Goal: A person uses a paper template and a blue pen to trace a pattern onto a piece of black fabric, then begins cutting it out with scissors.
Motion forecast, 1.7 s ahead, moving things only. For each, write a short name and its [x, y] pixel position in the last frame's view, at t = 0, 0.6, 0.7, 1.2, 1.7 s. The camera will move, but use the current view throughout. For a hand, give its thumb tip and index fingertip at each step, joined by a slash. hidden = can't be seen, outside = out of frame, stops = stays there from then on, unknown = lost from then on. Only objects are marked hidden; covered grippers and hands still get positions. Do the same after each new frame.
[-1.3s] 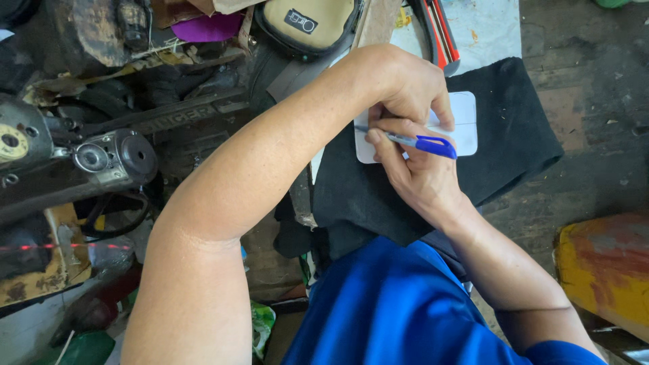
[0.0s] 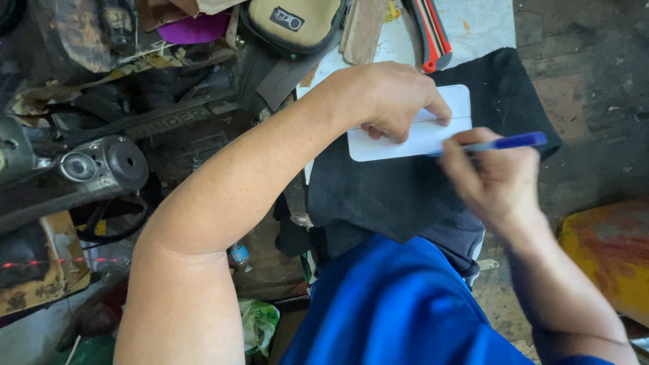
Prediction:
blue pen: [487, 145] [539, 128] [550, 123] [545, 127] [546, 104]
left hand: [377, 129]/[444, 132] [412, 131]/[442, 132] [416, 132]/[441, 133] [428, 150]/[446, 152] [433, 157]/[450, 154]
right hand: [447, 152]/[450, 156] [493, 136]/[490, 144] [506, 128]/[501, 135] [506, 129]/[501, 139] [506, 112]/[503, 124]

